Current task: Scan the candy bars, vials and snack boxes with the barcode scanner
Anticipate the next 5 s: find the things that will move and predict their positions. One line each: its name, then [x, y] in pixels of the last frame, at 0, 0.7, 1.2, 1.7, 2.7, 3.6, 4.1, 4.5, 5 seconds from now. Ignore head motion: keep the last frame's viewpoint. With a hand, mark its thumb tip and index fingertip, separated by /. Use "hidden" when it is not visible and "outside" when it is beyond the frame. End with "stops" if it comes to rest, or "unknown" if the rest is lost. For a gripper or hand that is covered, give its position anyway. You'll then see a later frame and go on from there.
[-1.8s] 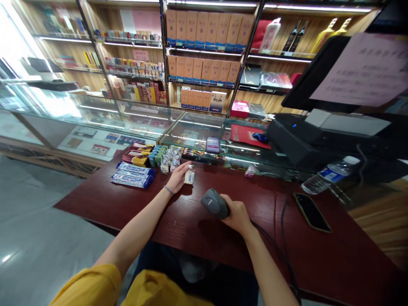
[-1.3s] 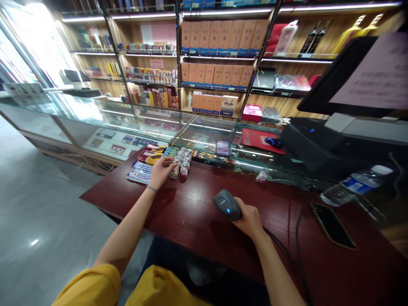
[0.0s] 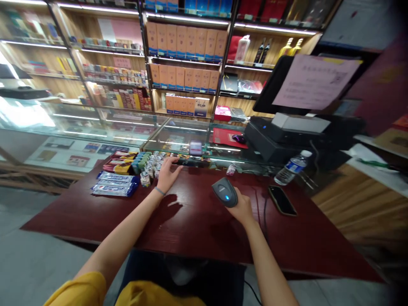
gray barcode scanner: [225, 192] [272, 199] [262, 193] [239, 184] [203, 202] [209, 195] stops
clear vial with pink contents: [231, 170] [233, 169] [235, 170] [199, 176] [177, 174] [162, 174] [158, 178] stops
left hand: [182, 166]/[180, 159] [233, 172]/[234, 161] [237, 174]/[237, 167] [198, 172]/[197, 164] [175, 170]/[177, 166] [166, 178]/[164, 171] [162, 183]/[159, 176] [161, 182]/[157, 175] [163, 182]/[156, 169]
right hand: [226, 200]/[227, 189] [269, 207]/[274, 199] [260, 200]/[264, 194] [236, 192]/[241, 183] [208, 210]/[205, 199] [212, 202]/[212, 191] stops

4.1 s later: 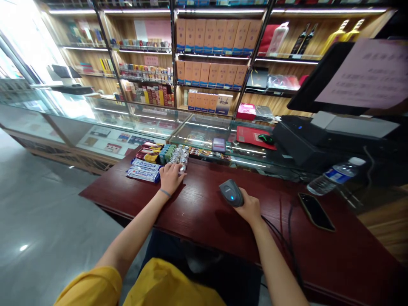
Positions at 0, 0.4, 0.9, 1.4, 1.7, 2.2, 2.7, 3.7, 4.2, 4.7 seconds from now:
gray barcode scanner: [232, 193] [232, 193] [232, 193] [232, 194] [235, 192] [236, 198] [238, 192] [228, 198] [257, 195] [294, 205]
clear vial with pink contents: [182, 169] [183, 169] [181, 170] [181, 170] [179, 175] [179, 175] [187, 167] [205, 169] [224, 167] [262, 170]
left hand: [186, 175]/[183, 167] [185, 173]/[182, 167] [187, 174]/[181, 161] [185, 172]/[178, 160] [169, 171]/[169, 167] [182, 172]/[177, 162] [191, 170]/[187, 162] [207, 164]/[208, 164] [228, 165]/[224, 162] [267, 172]/[261, 166]
right hand: [234, 200]/[235, 189] [234, 200]/[234, 189] [235, 200]/[235, 189] [235, 199]/[235, 190] [236, 198]/[238, 191] [235, 204]/[238, 197] [237, 198]/[240, 191] [233, 206]/[231, 195] [260, 203]/[260, 193] [296, 214]/[296, 204]

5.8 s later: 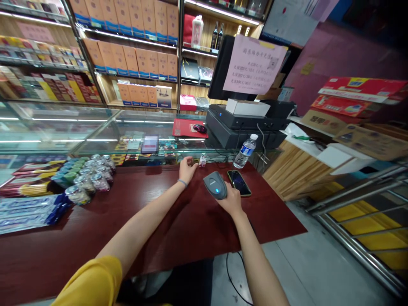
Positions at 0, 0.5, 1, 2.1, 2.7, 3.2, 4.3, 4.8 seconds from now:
gray barcode scanner: [215, 185] [173, 186] [155, 193] [155, 202] [155, 202] [197, 188] [224, 186] [212, 183]
clear vial with pink contents: [101, 184] [100, 183] [100, 182] [120, 182] [121, 183] [170, 171] [203, 160] [203, 166]
left hand: [197, 163]/[192, 158] [125, 175]/[122, 168] [95, 180]/[95, 173] [111, 171]/[120, 170] [114, 173]/[121, 170] [172, 168]/[169, 164] [208, 162]/[203, 159] [192, 166]/[187, 158]
right hand: [216, 191]/[217, 182] [175, 193]/[175, 185] [158, 200]/[157, 190] [161, 210]/[154, 195] [162, 210]/[156, 199] [200, 197]/[200, 187] [225, 194]/[226, 185] [214, 191]/[215, 182]

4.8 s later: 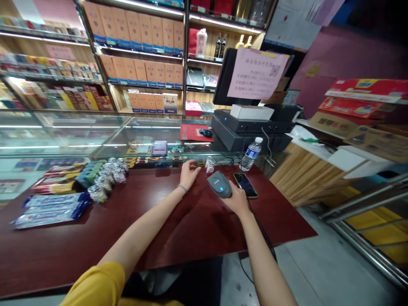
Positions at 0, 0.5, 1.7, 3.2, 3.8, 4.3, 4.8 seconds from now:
gray barcode scanner: [219, 184] [182, 185] [165, 198] [166, 199] [172, 194] [210, 187] [226, 187]
clear vial with yellowish contents: [98, 194] [98, 194] [100, 197] [140, 178] [144, 175] [184, 163] [200, 163]
left hand: [199, 168]/[195, 161] [136, 181]/[133, 175] [104, 198]/[101, 188] [136, 176]/[139, 168] [139, 174]/[141, 165] [188, 164]/[185, 159] [203, 165]/[199, 160]
right hand: [221, 192]/[222, 184] [183, 194]/[185, 184] [168, 205]/[167, 195] [172, 207]/[168, 194] [176, 201]/[175, 191] [212, 195]/[213, 185] [228, 195]/[229, 186]

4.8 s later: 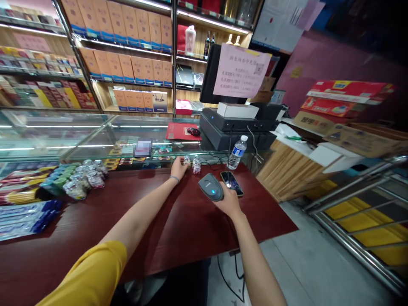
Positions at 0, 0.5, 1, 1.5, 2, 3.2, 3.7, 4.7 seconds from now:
gray barcode scanner: [211, 187] [211, 187] [194, 185] [150, 192] [142, 201] [136, 212] [141, 206] [207, 190]
clear vial with yellowish contents: [75, 190] [75, 190] [75, 190] [75, 190] [76, 191] [89, 193] [92, 191] [184, 168]
left hand: [190, 164]/[186, 160] [192, 165]/[187, 160] [161, 171]/[158, 165] [82, 188]/[78, 183] [89, 196]/[67, 184] [84, 194]/[92, 180] [89, 196]/[96, 182] [189, 173]/[182, 167]
right hand: [213, 195]/[214, 186] [212, 195]/[213, 186] [195, 193]/[197, 182] [152, 200]/[153, 187] [144, 208]/[144, 196] [143, 220]/[136, 207] [146, 215]/[141, 201] [208, 199]/[208, 188]

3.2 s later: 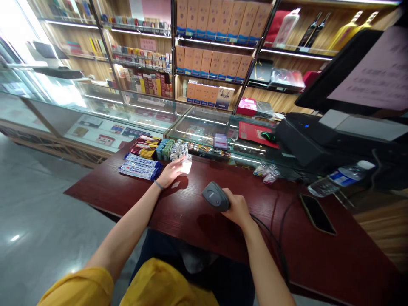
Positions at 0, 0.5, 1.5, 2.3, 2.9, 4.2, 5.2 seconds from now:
gray barcode scanner: [217, 196] [221, 193] [300, 210] [306, 214] [278, 199] [230, 189] [220, 198]
clear vial with yellowish contents: [186, 166] [188, 165] [260, 173] stops
clear vial with pink contents: [183, 157] [183, 157] [183, 157] [183, 157] [183, 157] [183, 156] [190, 165]
left hand: [185, 166]/[186, 157] [188, 169]/[188, 159] [264, 180]/[258, 171] unknown
right hand: [221, 206]/[219, 193] [224, 203]/[223, 189] [298, 219]/[302, 208] [305, 223]/[310, 213] [275, 206]/[281, 198] [231, 196]/[233, 186] [226, 207]/[222, 196]

